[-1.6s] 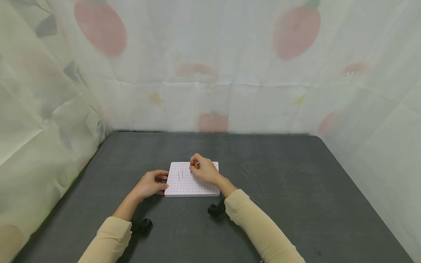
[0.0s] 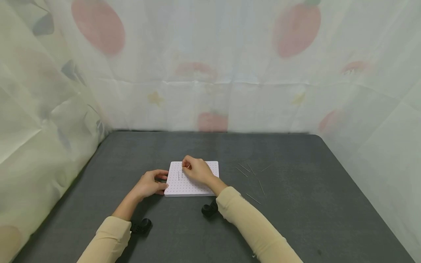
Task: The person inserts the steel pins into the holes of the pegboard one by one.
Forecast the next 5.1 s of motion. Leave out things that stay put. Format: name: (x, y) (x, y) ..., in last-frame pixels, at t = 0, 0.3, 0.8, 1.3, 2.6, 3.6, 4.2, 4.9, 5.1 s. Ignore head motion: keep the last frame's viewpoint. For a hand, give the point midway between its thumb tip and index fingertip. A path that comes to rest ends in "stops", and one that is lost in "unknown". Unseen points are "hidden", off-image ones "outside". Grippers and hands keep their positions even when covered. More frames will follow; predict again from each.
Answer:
right hand: (179, 168) (182, 166) (191, 167) (207, 169) (263, 160) (262, 168) stops

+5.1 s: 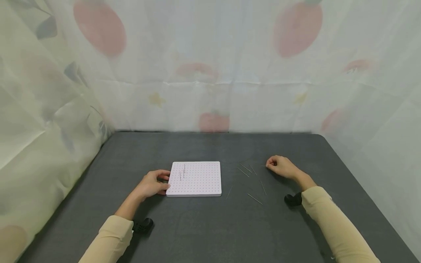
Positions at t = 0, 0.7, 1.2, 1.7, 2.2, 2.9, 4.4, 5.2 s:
thin steel pin: (265, 167) (258, 162) (247, 160) (233, 159) (220, 161) (203, 166) (187, 168) (187, 168)
right hand: (263, 167) (255, 161) (244, 160) (229, 159) (216, 161) (198, 163) (183, 167) (182, 169)

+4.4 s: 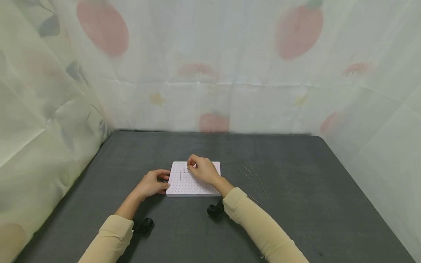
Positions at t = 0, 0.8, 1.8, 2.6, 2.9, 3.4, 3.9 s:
right hand: (184, 167) (183, 169) (199, 165) (230, 162) (241, 166) (252, 177) (258, 185)

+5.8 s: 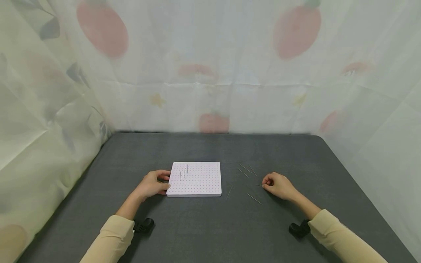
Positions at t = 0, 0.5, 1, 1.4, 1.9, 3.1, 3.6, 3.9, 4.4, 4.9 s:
thin steel pin: (263, 186) (262, 185) (261, 182) (255, 175) (246, 169) (219, 169) (207, 169) (201, 170) (194, 170) (190, 171)
right hand: (260, 187) (260, 187) (258, 183) (252, 176) (243, 170) (215, 167) (203, 167) (197, 167) (190, 168) (186, 169)

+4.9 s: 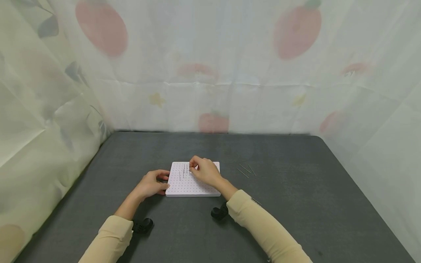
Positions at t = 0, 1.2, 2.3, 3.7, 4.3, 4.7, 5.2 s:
right hand: (185, 169) (186, 171) (206, 169) (245, 195) (249, 200) stops

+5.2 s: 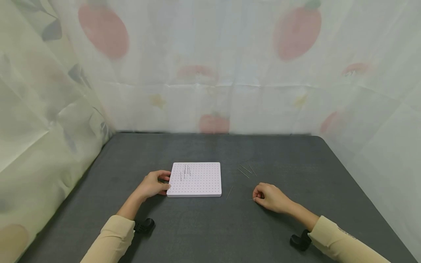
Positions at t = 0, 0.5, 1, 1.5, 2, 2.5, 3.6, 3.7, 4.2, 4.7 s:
thin steel pin: (253, 199) (253, 199) (252, 197) (247, 185) (239, 178) (228, 175) (200, 175) (199, 175) (191, 175) (189, 176)
right hand: (251, 201) (251, 200) (249, 198) (244, 185) (235, 178) (224, 175) (197, 173) (195, 172) (188, 173) (185, 174)

